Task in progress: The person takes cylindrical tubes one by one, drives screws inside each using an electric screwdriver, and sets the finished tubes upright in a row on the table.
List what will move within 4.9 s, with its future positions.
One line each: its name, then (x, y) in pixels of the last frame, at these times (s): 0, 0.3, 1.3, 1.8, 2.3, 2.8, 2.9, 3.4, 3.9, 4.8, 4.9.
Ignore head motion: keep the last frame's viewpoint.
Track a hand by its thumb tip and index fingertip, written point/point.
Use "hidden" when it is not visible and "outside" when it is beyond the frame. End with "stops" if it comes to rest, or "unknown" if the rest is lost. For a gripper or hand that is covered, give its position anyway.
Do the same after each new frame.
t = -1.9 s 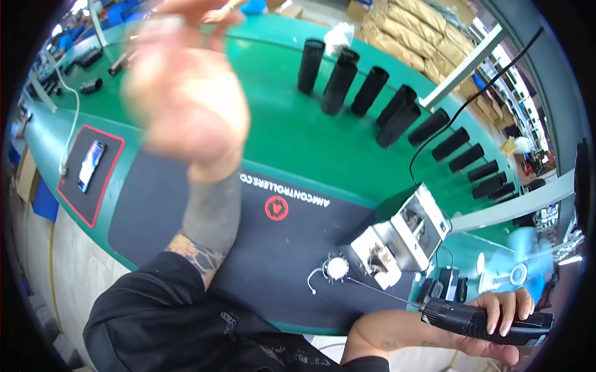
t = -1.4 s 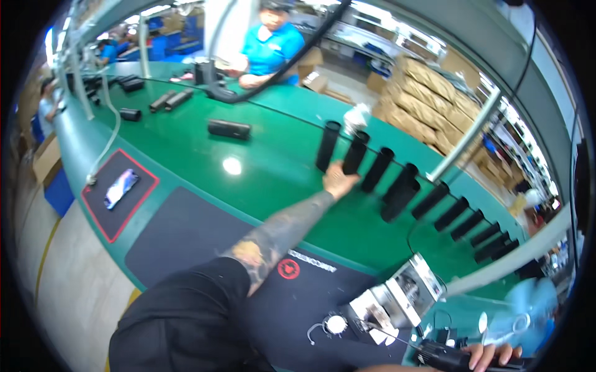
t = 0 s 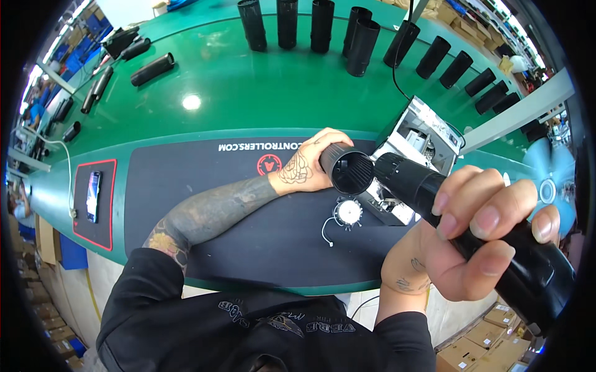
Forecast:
black electric screwdriver: (470, 228) (463, 231) (487, 261) (484, 255) (498, 255) (495, 244) (492, 239) (512, 224) (486, 267) (463, 220) (459, 226)
black cylindrical tube: (345, 167) (349, 166) (339, 164) (340, 159) (343, 164) (343, 158) (341, 163) (345, 159) (339, 163) (334, 159) (334, 160)
left hand: (343, 175)/(351, 145) (342, 176)/(354, 147) (328, 167)/(339, 139) (334, 174)/(342, 141) (338, 176)/(346, 142) (339, 178)/(346, 145) (337, 178)/(346, 146) (338, 171)/(344, 136) (328, 164)/(330, 128) stops
right hand: (496, 274)/(548, 227) (480, 257)/(539, 214) (538, 306)/(564, 243) (529, 321)/(565, 267) (524, 288)/(567, 242) (509, 249)/(552, 208) (505, 237)/(549, 198) (537, 218)/(563, 191) (510, 320)/(556, 267) (504, 276)/(556, 202) (492, 283)/(555, 213)

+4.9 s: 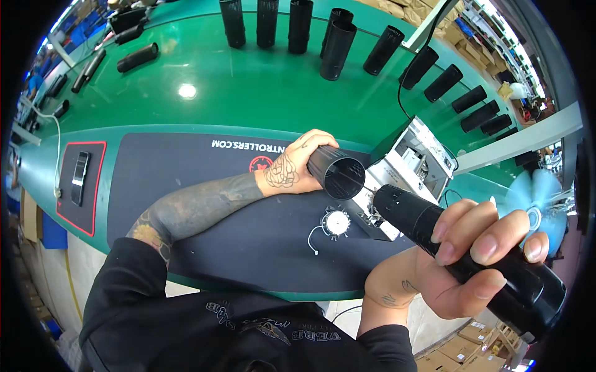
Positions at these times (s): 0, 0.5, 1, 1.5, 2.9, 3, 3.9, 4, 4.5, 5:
black electric screwdriver: (466, 253) (459, 245) (488, 302) (488, 315) (492, 286) (494, 284) (476, 272) (465, 261) (439, 208) (425, 204)
black cylindrical tube: (335, 172) (337, 169) (340, 168) (335, 173) (332, 154) (331, 153) (337, 169) stops
left hand: (329, 179)/(338, 146) (327, 176)/(336, 146) (325, 171)/(332, 138) (324, 175)/(331, 143) (335, 183)/(338, 164) (336, 179)/(337, 165) (342, 184)/(345, 140) (341, 186)/(348, 139) (344, 181)/(350, 143) (343, 179)/(350, 141)
right hand: (488, 296)/(539, 248) (472, 269)/(522, 221) (508, 355)/(536, 328) unknown

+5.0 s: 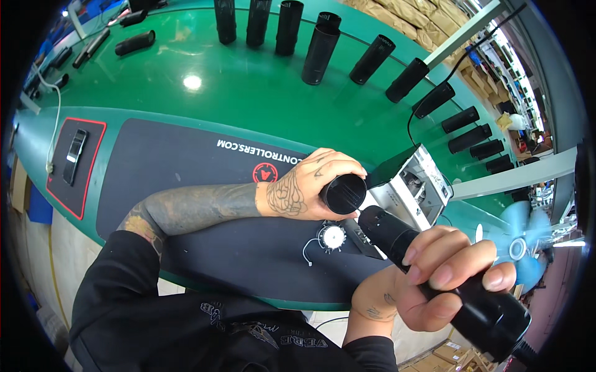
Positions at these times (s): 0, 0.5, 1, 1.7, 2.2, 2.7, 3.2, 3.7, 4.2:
black electric screwdriver: (442, 274) (476, 301) (487, 349) (497, 305) (463, 361) (449, 302) (459, 292) (477, 296) (472, 325)
black cylindrical tube: (343, 193) (304, 147) (188, 89) stops
black cylindrical tube: (289, 29) (289, 29) (270, 12) (338, 167) (339, 213) (341, 209) (342, 204) (343, 198) (342, 194)
left hand: (349, 211)/(363, 176) (327, 176)/(354, 157) (279, 22)/(255, 17) (330, 193)/(332, 154) (329, 210)/(345, 188) (330, 215)/(347, 183) (329, 209)/(345, 180) (329, 201)/(342, 169) (330, 201)/(343, 167)
right hand: (443, 317)/(498, 279) (503, 345)/(528, 318) unknown

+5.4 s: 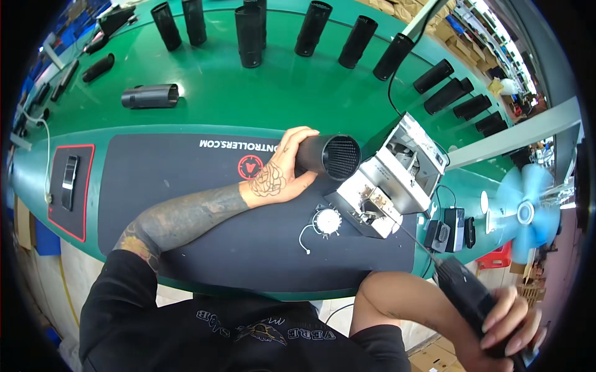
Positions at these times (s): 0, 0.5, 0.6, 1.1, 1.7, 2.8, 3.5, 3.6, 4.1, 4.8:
black electric screwdriver: (481, 312) (491, 288) (488, 282) (486, 309) (459, 254) (473, 295) (478, 309) (475, 317) (475, 280) (470, 269)
black cylindrical tube: (328, 156) (330, 174) (333, 172) (316, 179) (322, 175) (302, 145) (292, 159) (291, 161) (295, 153) (311, 160)
left hand: (312, 172)/(317, 135) (316, 176)/(322, 142) (318, 177)/(323, 144) (313, 180)/(316, 149) (313, 177)/(321, 146) (306, 169)/(302, 130) (302, 170)/(302, 136) (301, 171)/(304, 137) (325, 185)/(324, 159) (329, 187)/(332, 166)

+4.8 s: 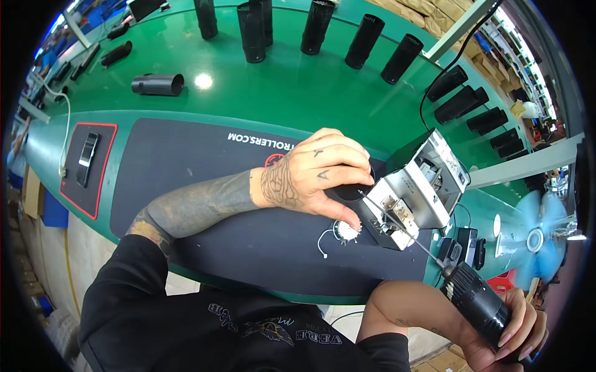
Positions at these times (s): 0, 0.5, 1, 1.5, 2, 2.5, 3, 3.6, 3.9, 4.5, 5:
black electric screwdriver: (486, 312) (484, 307) (451, 314) (492, 349) (509, 331) (503, 333) (479, 322) (475, 300) (465, 308) (475, 350) (490, 327)
black cylindrical tube: (349, 183) (351, 191) (325, 182) (125, 98) (172, 92) stops
black cylindrical tube: (251, 33) (251, 33) (251, 33) (251, 33) (244, 28) (351, 114) (355, 202) (355, 199) (352, 198) (352, 179) (349, 185)
left hand: (359, 209)/(366, 189) (354, 198)/(368, 165) (345, 198)/(356, 158) (227, 103)/(228, 81) (257, 39)/(233, 41) (341, 151)/(333, 114) (341, 201)/(358, 171) (341, 198)/(358, 167) (339, 198)/(356, 168) (337, 185)/(349, 153) (338, 188)/(350, 157)

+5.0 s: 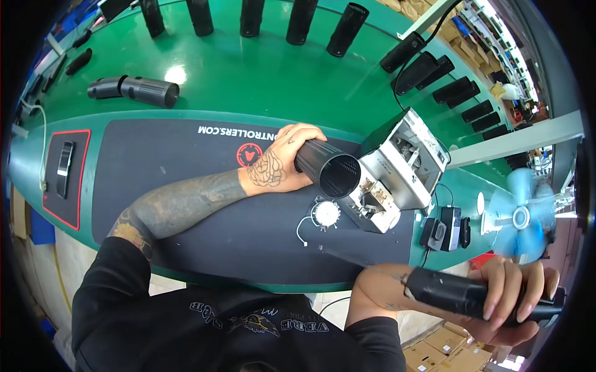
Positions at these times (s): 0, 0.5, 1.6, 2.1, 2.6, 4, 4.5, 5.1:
black electric screwdriver: (482, 298) (487, 311) (475, 258) (486, 259) (498, 316) (477, 251) (473, 273) (485, 270)
black cylindrical tube: (328, 167) (327, 173) (333, 170) (334, 170) (326, 139) (322, 162) stops
left hand: (316, 171)/(326, 140) (338, 189)/(346, 145) (339, 192)/(351, 146) (339, 191)/(350, 145) (312, 166)/(317, 123) (313, 166)/(319, 133) stops
right hand: (520, 344)/(548, 295) (519, 357)/(533, 340) (484, 322)/(547, 262) (498, 304)/(553, 243) unknown

